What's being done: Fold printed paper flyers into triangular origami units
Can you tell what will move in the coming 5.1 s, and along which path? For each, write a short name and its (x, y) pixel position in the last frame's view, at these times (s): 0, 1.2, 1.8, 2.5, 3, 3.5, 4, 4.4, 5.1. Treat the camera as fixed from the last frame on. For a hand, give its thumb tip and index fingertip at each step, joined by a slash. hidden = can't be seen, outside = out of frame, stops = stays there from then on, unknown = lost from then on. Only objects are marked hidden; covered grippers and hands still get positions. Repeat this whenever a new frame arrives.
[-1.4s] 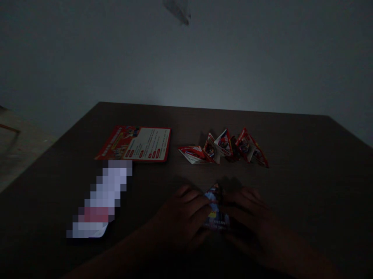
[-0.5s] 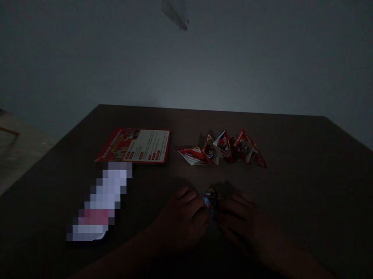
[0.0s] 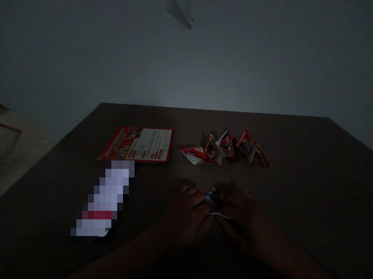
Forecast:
left hand: (213, 217)/(211, 216) (212, 214)/(201, 210) (206, 214)/(195, 209) (189, 211)/(179, 209) (176, 205)/(176, 204) (201, 221)/(200, 203) (199, 221)/(201, 204) (195, 212)/(201, 201) (195, 211)/(202, 205)
right hand: (220, 218)/(216, 219) (224, 214)/(224, 216) (230, 214)/(234, 217) (241, 212)/(244, 216) (253, 213)/(244, 210) (231, 211)/(226, 193) (225, 207)/(226, 197) (227, 203)/(229, 199) (232, 214)/(225, 208)

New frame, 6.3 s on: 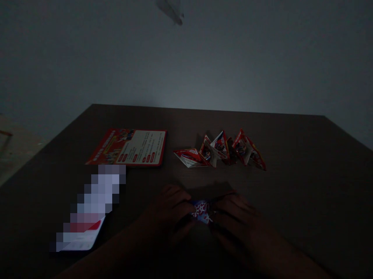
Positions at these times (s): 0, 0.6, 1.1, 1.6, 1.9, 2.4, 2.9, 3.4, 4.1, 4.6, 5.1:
partly folded printed flyer: (202, 211) (196, 210) (206, 202) (206, 204) (207, 205) (210, 203) (212, 201) (211, 203) (208, 210) (216, 212) (211, 206)
left hand: (192, 219)/(197, 214) (192, 218)/(194, 216) (195, 211)/(196, 212) (192, 208)/(199, 203) (191, 207)/(195, 200) (198, 212)/(201, 208) (197, 223)/(204, 213) (195, 229)/(206, 216) (211, 240)/(211, 230) (211, 247)/(216, 231) (206, 230)/(214, 224)
right hand: (218, 231)/(208, 222) (208, 237)/(194, 223) (208, 236)/(193, 221) (208, 238)/(198, 228) (208, 240)/(198, 229) (209, 233)/(199, 214) (211, 232)/(199, 215) (210, 230)/(200, 217) (227, 238)/(213, 229) (238, 209)/(232, 199) (228, 204)/(226, 195)

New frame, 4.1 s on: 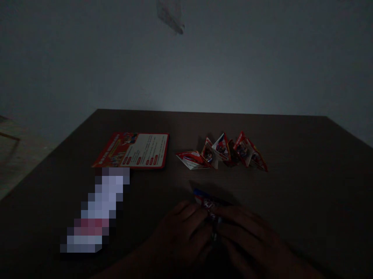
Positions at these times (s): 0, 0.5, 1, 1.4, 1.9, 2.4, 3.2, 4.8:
partly folded printed flyer: (211, 212) (218, 213) (213, 207) (209, 204) (205, 200) (206, 202) (213, 195) (192, 224)
left hand: (214, 241)/(214, 231) (214, 247)/(219, 232) (209, 231)/(216, 225) (202, 222)/(210, 219) (199, 219)/(207, 216) (203, 224)/(209, 224) (214, 253)/(217, 245) (209, 237)/(206, 222)
right hand: (230, 239)/(216, 230) (240, 210)/(234, 200) (230, 206)/(228, 196) (234, 219)/(226, 204) (237, 227)/(222, 217) (229, 223)/(217, 215) (232, 222)/(230, 219) (218, 232)/(225, 203)

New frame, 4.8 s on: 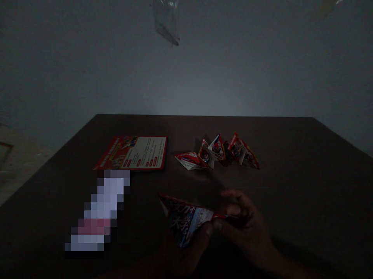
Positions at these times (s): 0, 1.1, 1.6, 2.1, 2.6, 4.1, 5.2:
partly folded printed flyer: (191, 219) (191, 210) (191, 210) (204, 200) (201, 192) (224, 215) (222, 212)
left hand: (207, 230)/(204, 218) (206, 222)/(203, 220) (208, 224)/(207, 221) (203, 215)/(198, 230) (206, 214)/(203, 224) (217, 236)/(213, 243) (209, 221)/(204, 230)
right hand: (214, 223)/(221, 198) (217, 216)/(212, 228) (215, 224)/(214, 242) (212, 240)/(204, 249) (215, 221)/(211, 218) (248, 199)/(242, 194) (245, 203)/(243, 197)

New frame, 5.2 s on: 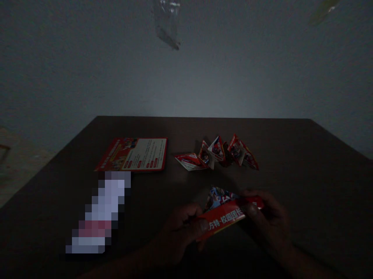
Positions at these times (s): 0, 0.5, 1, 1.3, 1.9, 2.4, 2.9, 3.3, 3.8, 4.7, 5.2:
partly folded printed flyer: (223, 212) (222, 211) (221, 209) (221, 212) (221, 208) (220, 200) (216, 205) (226, 216) (227, 215) (227, 198) (227, 200)
left hand: (210, 221)/(205, 230) (207, 220)/(202, 231) (206, 216)/(201, 228) (208, 218)/(202, 231) (207, 216)/(202, 230) (202, 206)/(204, 222) (202, 210)/(202, 227) (196, 214)/(203, 221) (208, 222)/(210, 220) (211, 218)/(210, 236) (216, 230)/(221, 250)
right hand: (245, 203)/(243, 197) (243, 202)/(242, 203) (247, 207)/(245, 208) (246, 206)/(242, 208) (241, 202)/(243, 205) (238, 191)/(234, 191) (244, 191)/(238, 198) (252, 215)/(250, 207) (247, 210)/(243, 197) (222, 219)/(222, 219) (216, 229)/(209, 242)

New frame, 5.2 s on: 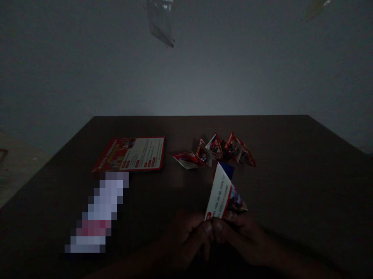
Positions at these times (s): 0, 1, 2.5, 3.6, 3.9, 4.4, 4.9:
partly folded printed flyer: (224, 197) (202, 213) (215, 252) (216, 259) (212, 259) (210, 259) (209, 255)
left hand: (213, 226)/(219, 246) (198, 196)/(203, 208) (215, 229)/(215, 247) (217, 233)/(211, 249) (216, 234)/(208, 252) (215, 228)/(208, 246) (214, 225)/(209, 242)
right hand: (213, 226)/(207, 239) (219, 268)/(218, 269) (224, 216)/(223, 236) (219, 232)/(229, 248) (216, 231)/(230, 247) (215, 239)/(219, 248) (216, 225)/(221, 243)

